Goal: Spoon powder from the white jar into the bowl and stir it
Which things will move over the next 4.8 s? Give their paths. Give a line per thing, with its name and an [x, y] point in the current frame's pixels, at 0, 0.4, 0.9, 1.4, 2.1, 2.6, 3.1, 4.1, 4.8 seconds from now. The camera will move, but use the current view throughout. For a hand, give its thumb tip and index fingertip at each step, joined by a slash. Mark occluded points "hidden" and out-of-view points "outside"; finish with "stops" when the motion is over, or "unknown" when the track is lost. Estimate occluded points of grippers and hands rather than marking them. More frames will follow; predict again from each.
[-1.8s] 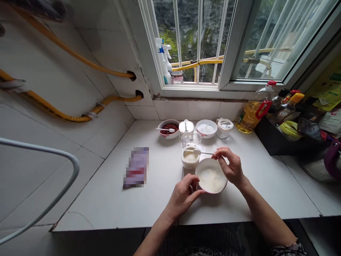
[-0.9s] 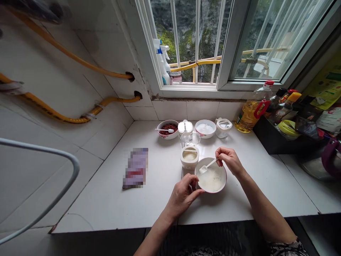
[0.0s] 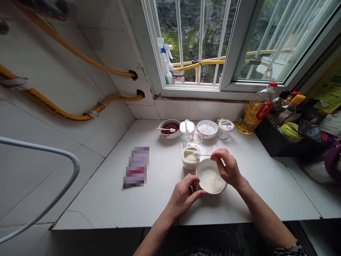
small white plastic spoon: [203, 154] [209, 154] [210, 177] [214, 167] [207, 152] [209, 154] [212, 177] [212, 166] [204, 152]
right hand: [215, 157]/[211, 158] [221, 153]/[219, 153] [216, 169]/[213, 174] [221, 158]/[220, 160] [217, 151]/[216, 151] [223, 155]/[220, 156] [220, 170]/[219, 174] [223, 159]/[222, 161] [215, 157]/[213, 158]

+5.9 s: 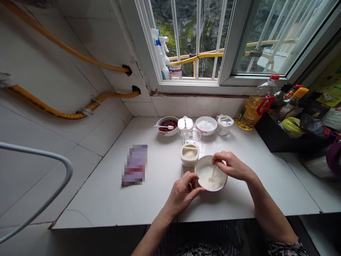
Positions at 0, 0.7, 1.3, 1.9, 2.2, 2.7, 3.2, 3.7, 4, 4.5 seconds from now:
small white plastic spoon: [214, 172] [213, 163] [201, 151] [213, 165] [211, 174] [214, 164] [205, 148] [208, 150] [211, 173] [212, 167]
right hand: [219, 163]/[214, 168] [219, 154]/[218, 155] [213, 153]/[210, 153] [220, 156]/[217, 159] [215, 166]/[211, 171] [219, 154]/[218, 156] [216, 147]/[215, 147] [221, 149]/[219, 149] [217, 163]/[214, 168] [219, 157]/[217, 158]

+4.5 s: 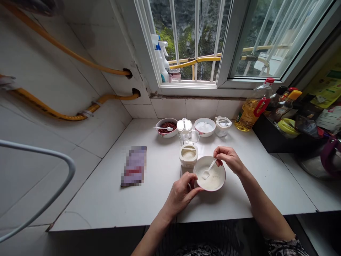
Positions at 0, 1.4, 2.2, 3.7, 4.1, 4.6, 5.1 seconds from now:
small white plastic spoon: [210, 167] [209, 161] [210, 165] [206, 150] [201, 151] [204, 171] [209, 164]
right hand: [217, 157]/[215, 159] [219, 155]/[217, 157] [216, 159]/[214, 162] [217, 148]/[216, 149] [213, 155]/[208, 156] [212, 165]/[208, 169] [218, 156]/[216, 157]

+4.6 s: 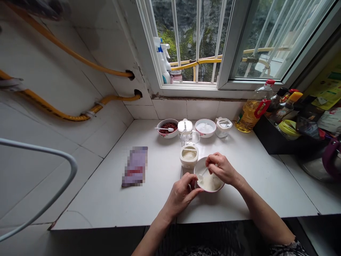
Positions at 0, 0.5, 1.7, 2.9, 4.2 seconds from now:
small white plastic spoon: [205, 172] [209, 165] [203, 151] [209, 164] [205, 172]
right hand: [212, 166]/[209, 169] [218, 157]/[216, 158] [216, 154]/[213, 154] [218, 156]/[217, 157] [212, 165]/[209, 170]

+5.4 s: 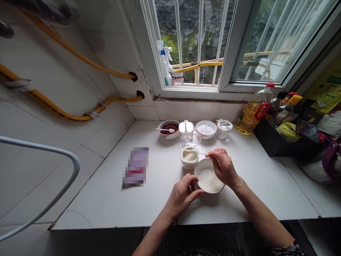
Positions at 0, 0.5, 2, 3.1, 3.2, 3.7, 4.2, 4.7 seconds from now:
small white plastic spoon: [200, 153] [210, 167] [202, 151] [213, 171] [213, 170] [206, 155] [201, 154] [207, 173]
right hand: [212, 156]/[208, 158] [218, 161]/[216, 164] [212, 155]/[209, 156] [221, 161]/[219, 163] [221, 159]/[220, 161] [217, 153]/[217, 154] [214, 158]/[209, 160] [215, 167]/[212, 172]

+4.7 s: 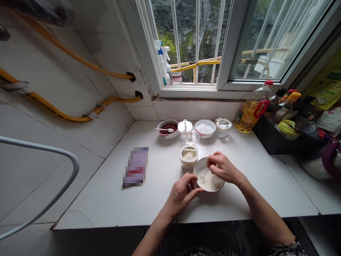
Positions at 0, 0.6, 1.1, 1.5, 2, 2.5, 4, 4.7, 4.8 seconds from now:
small white plastic spoon: [206, 171] [209, 165] [202, 148] [204, 152] [205, 174] [209, 164] [207, 169] [208, 166] [209, 167]
right hand: [213, 165]/[211, 170] [218, 158]/[217, 159] [215, 150]/[215, 150] [218, 154]/[215, 154] [213, 169]/[210, 172] [218, 156]/[217, 158] [214, 166]/[211, 170] [217, 158]/[215, 159] [217, 157]/[216, 159]

